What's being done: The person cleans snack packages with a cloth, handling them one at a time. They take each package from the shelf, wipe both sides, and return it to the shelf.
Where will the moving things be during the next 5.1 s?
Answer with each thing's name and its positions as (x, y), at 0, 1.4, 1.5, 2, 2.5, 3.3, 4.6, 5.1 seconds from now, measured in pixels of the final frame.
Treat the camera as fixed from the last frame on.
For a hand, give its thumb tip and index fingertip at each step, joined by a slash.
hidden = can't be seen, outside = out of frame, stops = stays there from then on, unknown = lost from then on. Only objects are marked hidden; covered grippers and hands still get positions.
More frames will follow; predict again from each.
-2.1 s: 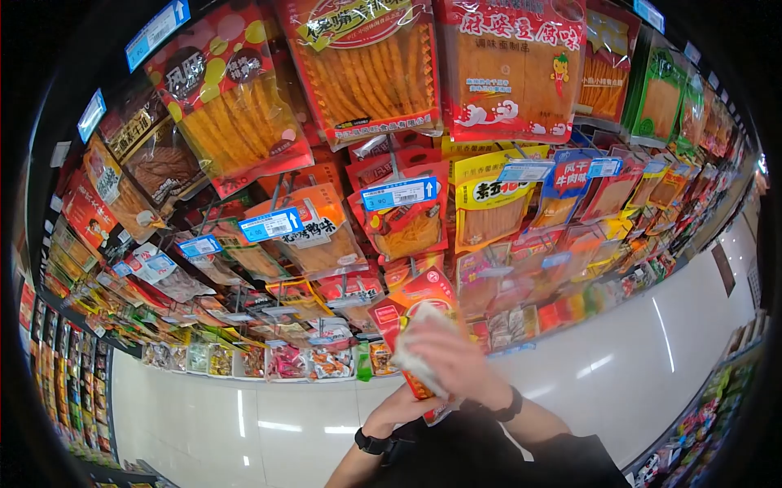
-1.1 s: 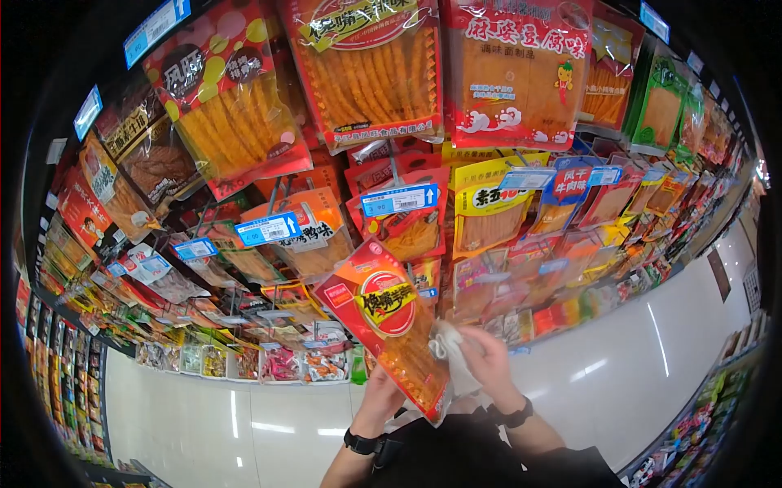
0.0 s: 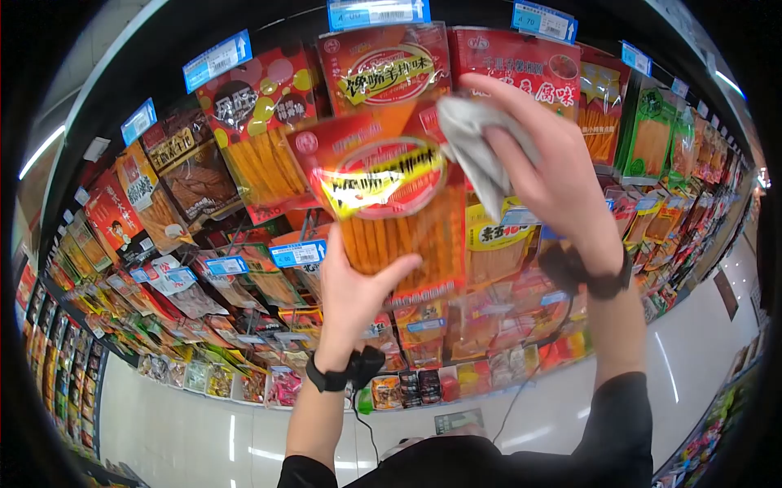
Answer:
white cleaning cloth: (479, 146) (460, 76) (458, 75) (465, 103) (525, 170) (587, 186) (538, 411) (552, 411)
red snack pack with oval logo and yellow banner: (385, 207) (396, 116) stops
red mapo tofu snack pack with chili mascot: (523, 76) (523, 76) (523, 76) (523, 76) (523, 76) (588, 114) (501, 406) (541, 399)
blue price tag in hinged holder: (379, 11) outside outside outside (381, 9) stops
left hand: (414, 258)/(371, 218) (414, 142)/(379, 118) (414, 140)/(380, 115) (412, 161)/(367, 127) (439, 196)/(411, 144) (519, 168)/(471, 135) (475, 428)/(492, 415) (502, 423)/(519, 405)
right hand: (497, 131)/(480, 86) (447, 32)/(439, 30) (447, 32)/(438, 29) (466, 66)/(460, 60) (539, 149)/(535, 139) (595, 168)/(586, 156) (543, 412)/(544, 396) (557, 428)/(558, 414)

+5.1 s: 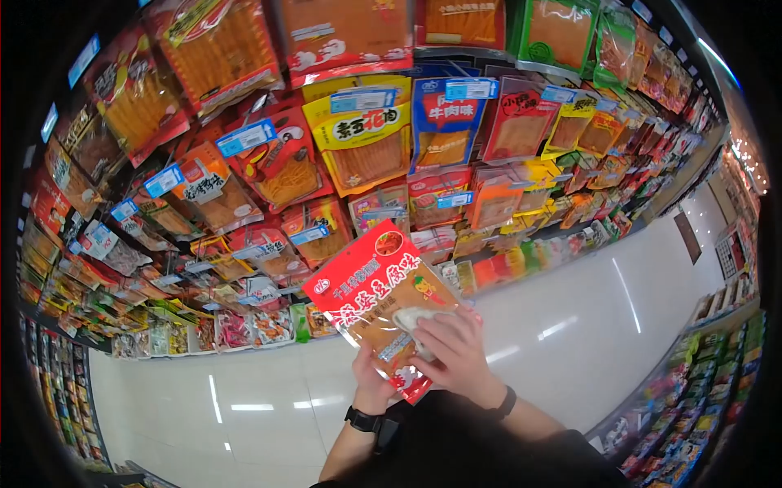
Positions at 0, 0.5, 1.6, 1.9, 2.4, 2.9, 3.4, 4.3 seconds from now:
white cleaning cloth: (415, 326) (474, 333) (445, 293) (399, 262) (369, 248) (343, 271) (333, 323) hidden
red mapo tofu snack pack with chili mascot: (385, 307) (462, 272) (423, 260) (380, 263) (358, 265) (384, 261) (337, 247) (387, 279)
left hand: (364, 337)/(391, 317) (420, 314)/(444, 293) (375, 301)/(412, 276) (345, 302)/(378, 279) (368, 325)/(380, 291) (388, 328)/(394, 304) (317, 285)/(337, 269) (366, 300)/(339, 269)
right hand: (429, 349)/(421, 330) (495, 348)/(482, 344) (462, 322)/(447, 310) (430, 282)/(413, 263) (391, 271)/(372, 251) (377, 283)/(354, 266) (363, 333)/(338, 324) (405, 320)/(406, 290)

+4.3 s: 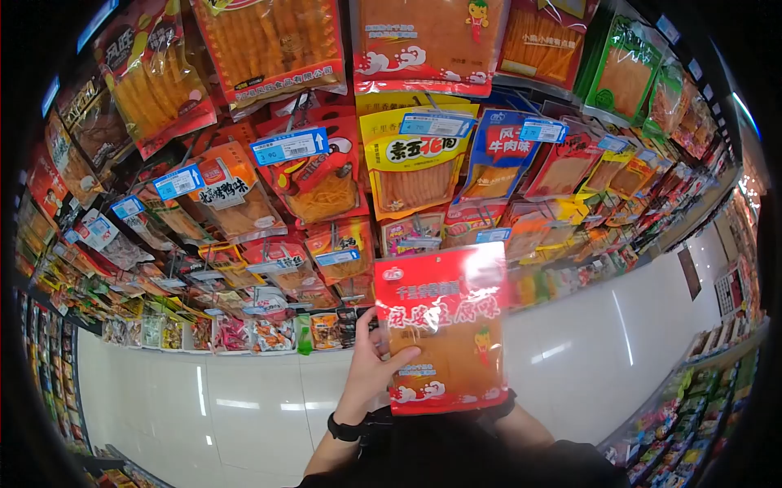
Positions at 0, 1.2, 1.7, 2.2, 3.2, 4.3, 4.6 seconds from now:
white cleaning cloth: hidden (429, 317) (435, 302) (439, 301) (415, 349) hidden hidden
red mapo tofu snack pack with chili mascot: (442, 329) (368, 316) (377, 323) (382, 323) (367, 325) (431, 314) (456, 296)
left hand: (415, 348)/(383, 310) (354, 355)/(384, 345) (357, 369)/(379, 358) (364, 364)/(386, 348) (347, 354)/(385, 337) (423, 344)/(400, 319) (416, 323)/(396, 305)
right hand: (447, 366)/(448, 333) (437, 343)/(423, 323) (437, 330)/(426, 307) (443, 329)/(429, 310) (432, 363)/(410, 350) (451, 349)/(439, 326) (521, 283)/(503, 266)

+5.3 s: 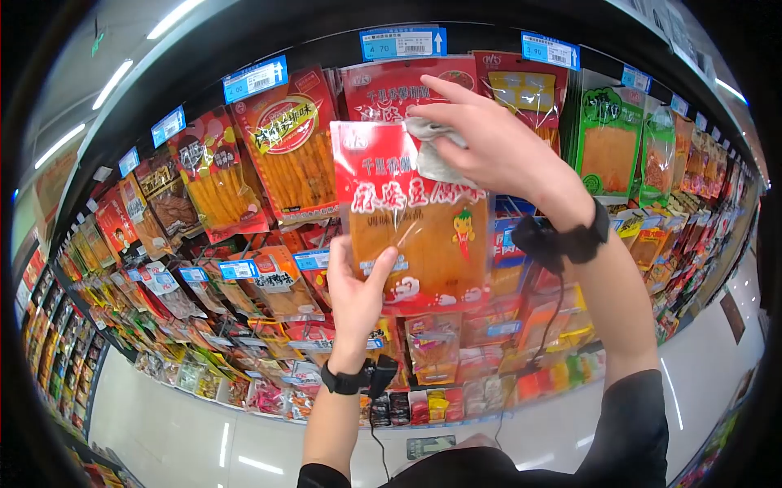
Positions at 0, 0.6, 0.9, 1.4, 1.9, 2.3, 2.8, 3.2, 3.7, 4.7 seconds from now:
white cleaning cloth: (437, 152) (448, 80) (463, 84) (462, 90) (465, 90) (538, 160) (557, 204) (565, 204) (601, 204) (594, 328)
red mapo tofu snack pack with chili mascot: (413, 217) (409, 148) (417, 142) (418, 147) (410, 142) stops
dark red snack pack with yellow speech bubble: (523, 100) (523, 100) (523, 100) (523, 100) (523, 100) (523, 100) (546, 119) (561, 118) (607, 131) (527, 296)
blue price tag in hinged holder: (403, 43) (399, 15) (397, 16) (398, 17) (399, 15) (404, 42) stops
left hand: (392, 250)/(373, 238) (392, 174)/(371, 164) (402, 161)/(382, 158) (401, 165)/(382, 164) (398, 185)/(368, 172) (451, 203)/(443, 188) (520, 179)/(480, 151) (527, 182)/(485, 161) (545, 184)/(520, 156) (480, 347)/(498, 329)
right hand: (446, 133)/(422, 108) (461, 73)/(453, 72) (456, 62)/(459, 62) (456, 68)/(457, 68) (469, 81)/(468, 86) (545, 159)/(536, 153) (560, 192)/(552, 181) (570, 197)/(561, 182) (607, 198)/(595, 176) (597, 340)/(599, 317)

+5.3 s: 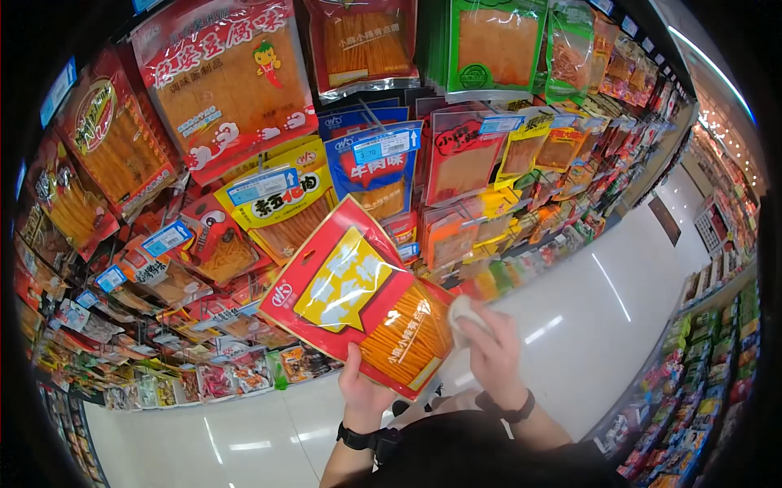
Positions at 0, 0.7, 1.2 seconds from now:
white cleaning cloth: (464, 321) (461, 302) (483, 263)
dark red snack pack with yellow speech bubble: (364, 303) (421, 265) (434, 259)
left hand: (347, 342)/(380, 317) (404, 315)/(426, 294) (445, 313)/(447, 288)
right hand: (469, 341)/(455, 327) (476, 321)/(466, 310) (492, 284)/(484, 271)

